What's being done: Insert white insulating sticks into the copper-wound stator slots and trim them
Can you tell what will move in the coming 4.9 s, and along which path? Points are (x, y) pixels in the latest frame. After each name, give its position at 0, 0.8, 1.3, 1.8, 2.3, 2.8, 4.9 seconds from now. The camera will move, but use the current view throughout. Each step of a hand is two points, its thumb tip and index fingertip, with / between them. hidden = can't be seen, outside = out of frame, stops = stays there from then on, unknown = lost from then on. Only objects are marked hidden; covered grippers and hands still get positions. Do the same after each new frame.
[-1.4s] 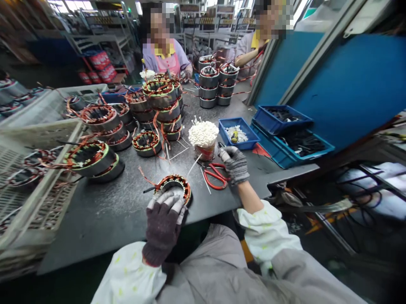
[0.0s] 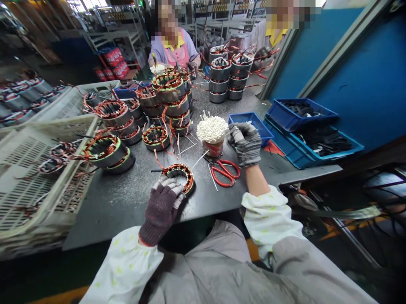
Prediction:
white plastic stick: hidden (194, 198) (181, 183) (188, 192) (187, 193) (188, 193) (200, 155)
left hand: (180, 194)/(184, 188) (180, 197)/(185, 187) (181, 194)/(183, 184) (183, 192)/(186, 185) (184, 195)/(189, 184) (184, 194)/(188, 185) (189, 208)/(192, 204)
right hand: (231, 127)/(231, 130) (212, 223)/(207, 229) (194, 209)/(187, 213) (189, 194)/(192, 197) (189, 194)/(192, 196) (189, 195)/(192, 197) (188, 188)/(187, 193)

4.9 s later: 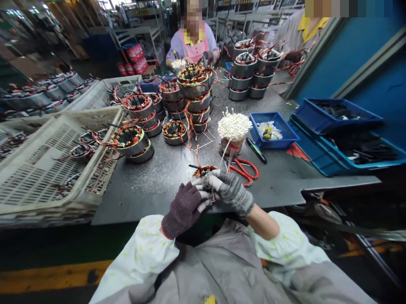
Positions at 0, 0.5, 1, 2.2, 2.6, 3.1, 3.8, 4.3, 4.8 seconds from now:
copper-wound stator: (205, 179) (207, 181) (206, 176) (206, 179) (206, 178) (185, 182) (124, 128) (121, 127) (121, 127)
copper-wound stator: (174, 132) (174, 132) (174, 132) (174, 132) (174, 132) (174, 132) (174, 132) (178, 140) (199, 177)
red-handled scissors: (242, 170) (250, 177) (258, 185) (239, 196) (248, 179) (253, 173) stops
white plastic stick: hidden (243, 179) (235, 174) hidden hidden hidden hidden hidden hidden
left hand: (208, 202)/(211, 198) (208, 193)/(207, 194) (204, 188)/(205, 188) (194, 184)/(198, 178) (213, 195)/(212, 179) (188, 187)/(189, 182) (138, 132)/(129, 125) (188, 148)/(182, 138) (185, 193)/(188, 173)

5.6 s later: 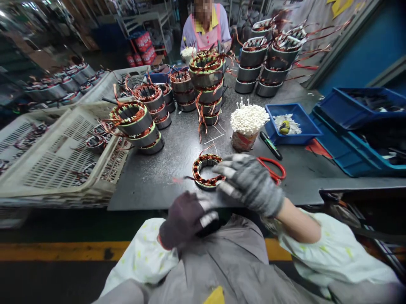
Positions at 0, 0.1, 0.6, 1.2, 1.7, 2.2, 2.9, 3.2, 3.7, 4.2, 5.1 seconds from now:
white plastic stick: hidden hidden hidden hidden (259, 141) (226, 190) (217, 178) (223, 175) (218, 178) (219, 175) (240, 160)
left hand: (213, 213)/(215, 204) (215, 212)/(225, 207) (209, 185)/(206, 172) (214, 178)/(217, 171) (214, 184)/(215, 176) (210, 180)/(214, 173) (209, 175)/(210, 167) (213, 173)/(214, 168) (213, 178)/(216, 171) (217, 181)/(219, 174) (220, 189)/(222, 185)
right hand: (224, 180)/(217, 168) (213, 188)/(210, 178) (205, 189)/(212, 186) (255, 128)/(256, 128) (271, 133)/(272, 132) (250, 218)/(237, 219) (229, 197)/(218, 197) (221, 180)/(221, 177) (219, 179)/(221, 181) (219, 180)/(221, 181) (226, 166)/(220, 177)

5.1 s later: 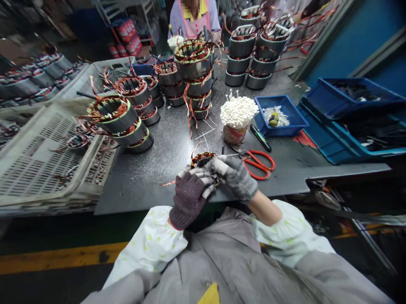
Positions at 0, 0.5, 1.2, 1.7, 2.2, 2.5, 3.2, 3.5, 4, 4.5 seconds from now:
copper-wound stator: (205, 167) (205, 170) (202, 172) (196, 165) (194, 162) stops
white plastic stick: hidden hidden hidden hidden hidden (238, 139) (207, 171) (206, 171) (208, 175) (222, 178)
left hand: (212, 186)/(214, 181) (206, 187)/(209, 184) (204, 188)/(209, 181) (203, 180)/(207, 172) (201, 173)/(203, 167) (200, 175)/(205, 168) (201, 171)/(201, 166) (201, 174)/(203, 169) (204, 178)/(208, 171) (204, 173)/(203, 166)
right hand: (216, 163)/(211, 173) (214, 175)/(211, 179) (210, 185)/(206, 178) (248, 117)/(250, 115) (261, 111)/(258, 110) (266, 154)/(257, 155) (211, 171)/(213, 173) (208, 174)/(212, 178) (208, 174)/(205, 173) (224, 164)/(218, 159)

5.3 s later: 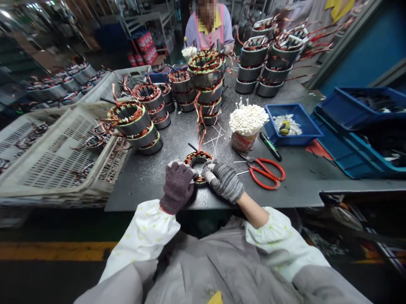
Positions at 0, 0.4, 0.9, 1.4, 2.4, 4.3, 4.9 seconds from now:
copper-wound stator: (199, 167) (200, 168) (201, 168) (201, 166) (200, 167) (200, 167) (213, 176)
white plastic stick: (240, 173) (226, 152) (225, 154) (226, 145) (225, 144) (223, 146) (237, 159)
white plastic stick: hidden hidden (261, 132) (217, 189) (217, 193) (211, 180) (223, 163)
left hand: (190, 181)/(194, 176) (191, 184)/(203, 178) (200, 184)/(206, 178) (201, 182)/(207, 174) (203, 182)/(206, 174) (206, 181)/(209, 175) (214, 197)/(217, 194)
right hand: (206, 172)/(203, 175) (227, 163)/(223, 162) (275, 129)/(272, 128) (233, 215)/(226, 218) (230, 213)/(224, 221) (218, 177)/(216, 185) unknown

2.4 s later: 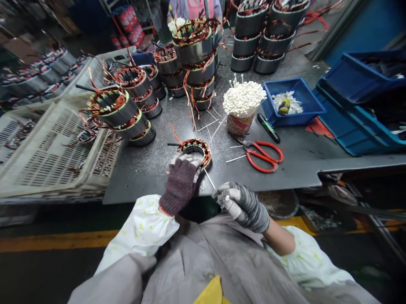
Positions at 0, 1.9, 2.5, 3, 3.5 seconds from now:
copper-wound stator: (193, 155) (192, 155) (206, 164) (210, 166) (204, 157)
white plastic stick: (218, 129) (216, 130) (231, 144) (245, 156) (236, 154)
white plastic stick: (210, 180) (203, 167) (216, 149) (226, 135) (222, 130)
left hand: (197, 170)/(200, 162) (200, 169)/(202, 162) (208, 184)/(211, 181) (211, 177)/(210, 179) (197, 170)/(199, 170)
right hand: (224, 199)/(218, 207) (211, 164)/(210, 172) unknown

